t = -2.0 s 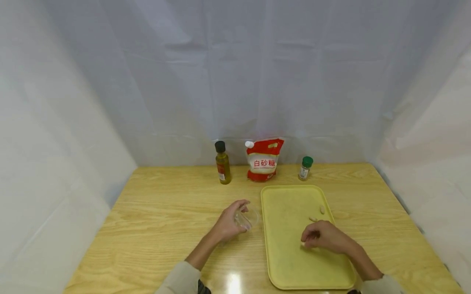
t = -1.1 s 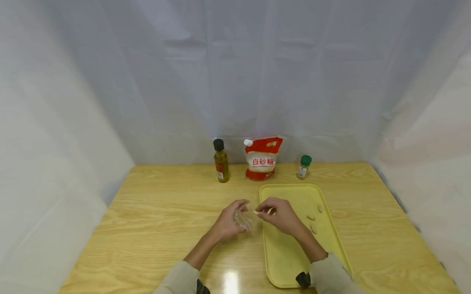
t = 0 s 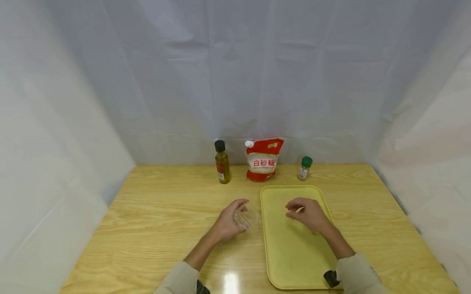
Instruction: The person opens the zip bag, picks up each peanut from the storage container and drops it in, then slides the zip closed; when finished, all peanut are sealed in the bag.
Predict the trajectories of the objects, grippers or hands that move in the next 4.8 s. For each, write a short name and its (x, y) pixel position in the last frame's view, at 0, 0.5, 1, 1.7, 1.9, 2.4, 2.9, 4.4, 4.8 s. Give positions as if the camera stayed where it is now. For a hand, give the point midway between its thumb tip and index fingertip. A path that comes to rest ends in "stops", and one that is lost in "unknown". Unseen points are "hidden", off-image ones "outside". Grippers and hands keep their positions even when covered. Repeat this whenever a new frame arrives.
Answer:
peanut in shell: (312, 219) (312, 219) (311, 218) (298, 213) (289, 209) (261, 211) hidden hidden hidden
peanut in shell: (315, 230) (315, 230) (315, 230) (315, 230) (315, 230) (315, 230) (315, 230) (313, 230) (307, 223)
right hand: (279, 208) (298, 211) (302, 216) (290, 211) (281, 208) (254, 210) (248, 211) (304, 225) (298, 221)

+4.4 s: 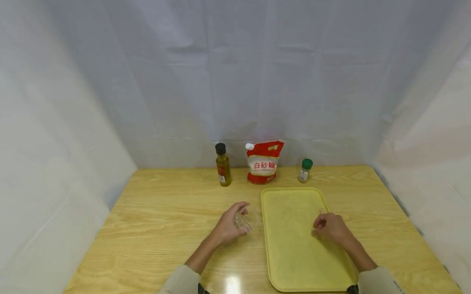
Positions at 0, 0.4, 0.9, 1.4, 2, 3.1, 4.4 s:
peanut in shell: (314, 232) (307, 224) (281, 215) (256, 212) hidden hidden hidden
peanut in shell: (322, 212) (322, 212) (322, 212) (322, 212) (322, 212) (321, 211) (303, 210)
right hand: (305, 227) (299, 223) (273, 214) (249, 211) (259, 209) (308, 207) (295, 207)

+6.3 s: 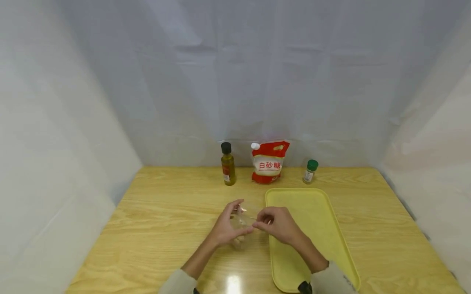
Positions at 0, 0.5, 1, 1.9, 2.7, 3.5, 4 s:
clear plastic zip bag: (244, 227) (250, 237) stops
left hand: (241, 211) (234, 213) (231, 211) (234, 212) (240, 214) (241, 214) (231, 216)
right hand: (248, 222) (255, 216) (255, 210) (250, 213) (247, 215) (249, 215) (257, 214)

